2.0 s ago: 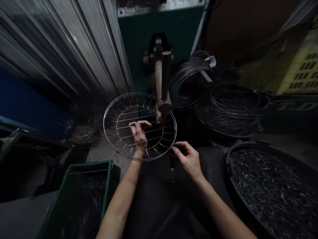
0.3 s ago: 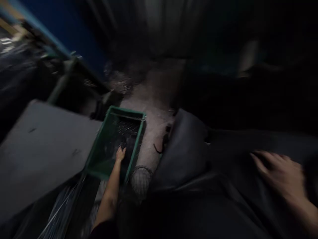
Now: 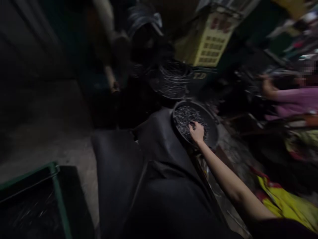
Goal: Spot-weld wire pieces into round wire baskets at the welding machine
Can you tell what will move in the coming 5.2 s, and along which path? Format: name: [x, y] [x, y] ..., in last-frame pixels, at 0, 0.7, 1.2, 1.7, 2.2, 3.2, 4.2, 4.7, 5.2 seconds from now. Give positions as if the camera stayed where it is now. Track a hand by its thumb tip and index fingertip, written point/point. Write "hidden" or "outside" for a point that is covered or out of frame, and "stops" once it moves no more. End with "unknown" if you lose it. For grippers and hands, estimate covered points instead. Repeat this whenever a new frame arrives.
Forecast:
round wire basket: hidden [134, 129] [148, 130] [144, 130] [145, 128] [142, 119] [134, 110] [129, 104] [127, 103]
short bent wire piece: hidden hidden [196, 127] [171, 130] [148, 124] [141, 114] [132, 106] [127, 99] [125, 98]
right hand: [189, 128]/[190, 125] [194, 134]/[191, 136] [196, 129]/[194, 130] [171, 131]/[170, 132] [152, 131]/[147, 124] [145, 124]/[138, 121] [137, 115]/[131, 113] [132, 108]/[127, 107] [131, 107]/[126, 106]

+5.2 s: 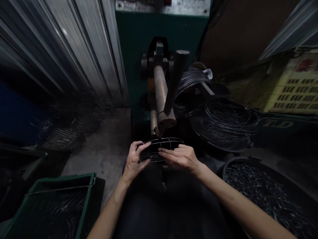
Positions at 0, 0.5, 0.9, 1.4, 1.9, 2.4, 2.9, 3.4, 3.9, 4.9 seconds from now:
round wire basket: [161, 149] [161, 145] [159, 145] [176, 185] [167, 168] [170, 169] [169, 168] [167, 158] [161, 146] [163, 157]
short bent wire piece: hidden hidden hidden hidden [227, 199] [218, 219] [172, 161] [165, 152] [160, 142] hidden
left hand: [149, 156]/[149, 143] [147, 150]/[149, 137] [146, 152]/[141, 138] [157, 168]/[151, 155] [158, 170]/[153, 155] [158, 172]/[163, 158] [158, 173]/[162, 158] [154, 164]/[156, 149] [151, 153]/[152, 140] [147, 164]/[137, 146]
right hand: [165, 156]/[159, 154] [163, 150]/[158, 148] [202, 168]/[198, 157] [236, 212]/[234, 212] [237, 204]/[235, 198] [224, 220]/[222, 219] [174, 175]/[168, 167] [170, 165]/[162, 160] [165, 153]/[157, 149] [236, 214]/[235, 214]

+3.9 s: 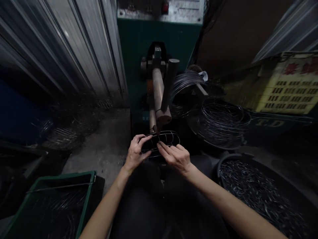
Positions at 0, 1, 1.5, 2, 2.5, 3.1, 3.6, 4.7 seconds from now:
round wire basket: [160, 143] [161, 153] [161, 155] [164, 156] [167, 157] [164, 158] [163, 151] [156, 143]
short bent wire piece: hidden hidden [242, 202] [208, 195] [180, 165] [163, 150] [160, 145] hidden
left hand: [150, 149]/[151, 137] [146, 159]/[137, 143] [149, 160]/[145, 145] [151, 160]/[152, 146] [153, 161]/[157, 147] [151, 161]/[153, 147] [150, 156]/[151, 143] [146, 149]/[139, 133]
right hand: [163, 149]/[156, 145] [230, 207]/[230, 208] [241, 200]/[244, 204] [213, 200]/[211, 202] [183, 171]/[180, 164] [168, 160]/[160, 156] [167, 155]/[159, 153] [183, 158]/[176, 150]

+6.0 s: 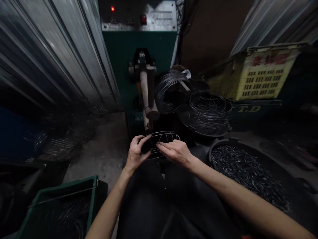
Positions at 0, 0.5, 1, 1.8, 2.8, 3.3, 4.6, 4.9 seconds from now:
round wire basket: [160, 144] [157, 144] [156, 141] [151, 137] [162, 147] [162, 149] [157, 141] [154, 137]
short bent wire piece: [159, 139] [156, 138] [153, 135] hidden hidden hidden hidden hidden
short bent wire piece: hidden hidden hidden hidden [183, 157] [160, 142] [154, 135] [152, 132]
left hand: [150, 149]/[150, 136] [148, 148]/[147, 135] [146, 145]/[145, 132] [140, 145]/[131, 131] [154, 149]/[153, 138] [153, 152]/[152, 140] [148, 144]/[145, 134] [146, 142]/[144, 131]
right hand: [162, 147]/[157, 144] [161, 145]/[155, 145] [158, 143]/[153, 142] [212, 159]/[211, 157] [189, 158]/[184, 155] [163, 151]/[158, 149] [158, 143]/[153, 142] [157, 140]/[153, 140]

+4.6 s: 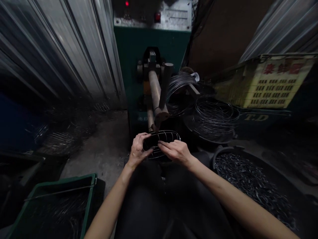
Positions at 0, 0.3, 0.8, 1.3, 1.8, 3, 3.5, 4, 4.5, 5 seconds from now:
round wire basket: [161, 144] [159, 140] [157, 139] [156, 141] [159, 140] [169, 152] [163, 151] [160, 144] [158, 140] [155, 139]
short bent wire piece: hidden hidden hidden hidden [224, 173] [168, 147] [162, 145] [159, 138] [156, 134] hidden
left hand: [152, 146]/[150, 136] [150, 144]/[149, 133] [146, 146]/[141, 132] [146, 146]/[143, 134] [149, 148]/[147, 136] [158, 157]/[161, 143] [153, 155]/[155, 142] [150, 149]/[151, 136] [148, 143]/[149, 131] [143, 145]/[133, 130]
right hand: [163, 146]/[158, 145] [162, 143]/[157, 143] [207, 161]/[205, 155] [231, 195]/[233, 199] [229, 174]/[227, 172] [170, 157]/[165, 153] [167, 155]/[162, 153] [165, 148]/[158, 147] [162, 143]/[156, 143] [216, 167]/[215, 162]

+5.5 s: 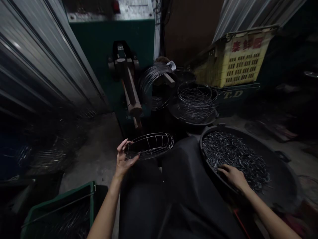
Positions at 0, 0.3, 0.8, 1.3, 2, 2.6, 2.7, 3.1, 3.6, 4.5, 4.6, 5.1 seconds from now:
round wire basket: [150, 145] [147, 146] [149, 145] [149, 149] [147, 140] [143, 136] [141, 136] [142, 139] [160, 162] [156, 147] stops
short bent wire piece: hidden [225, 163] [173, 154] [148, 140] [143, 134] [141, 130] hidden hidden hidden hidden hidden hidden
short bent wire piece: hidden hidden hidden hidden hidden hidden hidden hidden hidden [192, 157] [177, 151] [153, 143]
left hand: [138, 153]/[126, 141] [138, 151]/[132, 141] [141, 150]/[137, 138] [141, 153]/[138, 140] [140, 146]/[135, 136] [136, 143]/[129, 132] [135, 144]/[125, 132] [136, 148]/[127, 137] [150, 164]/[148, 149] [147, 154]/[147, 139] [148, 155]/[150, 140] [145, 156]/[146, 140]
right hand: [218, 169]/[218, 171] [223, 161]/[223, 161] [176, 158]/[174, 153] [152, 149]/[147, 146] [149, 143]/[144, 142] [146, 138]/[140, 138] [154, 140]/[147, 138] [216, 169]/[215, 168] [230, 168]/[229, 164] [195, 161]/[191, 157] [183, 157]/[177, 149] [158, 151]/[153, 148]

